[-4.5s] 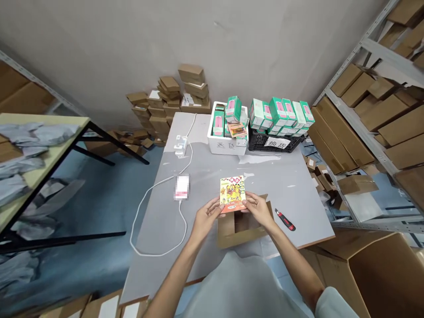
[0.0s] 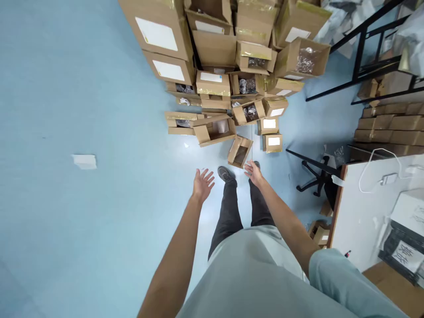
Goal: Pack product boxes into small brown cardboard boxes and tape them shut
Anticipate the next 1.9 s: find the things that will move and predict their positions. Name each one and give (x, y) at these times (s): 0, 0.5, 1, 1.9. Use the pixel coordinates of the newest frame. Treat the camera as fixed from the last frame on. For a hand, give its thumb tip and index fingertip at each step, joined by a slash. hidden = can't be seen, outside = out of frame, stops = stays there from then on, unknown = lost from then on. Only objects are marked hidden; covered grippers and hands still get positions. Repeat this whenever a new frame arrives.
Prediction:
left hand: (196, 169)/(209, 167) (216, 191)/(226, 185) (225, 196)/(231, 189) (218, 171)/(225, 170)
right hand: (250, 161)/(246, 161) (272, 177)/(269, 178) (290, 181)/(288, 183) (292, 190)/(290, 190)

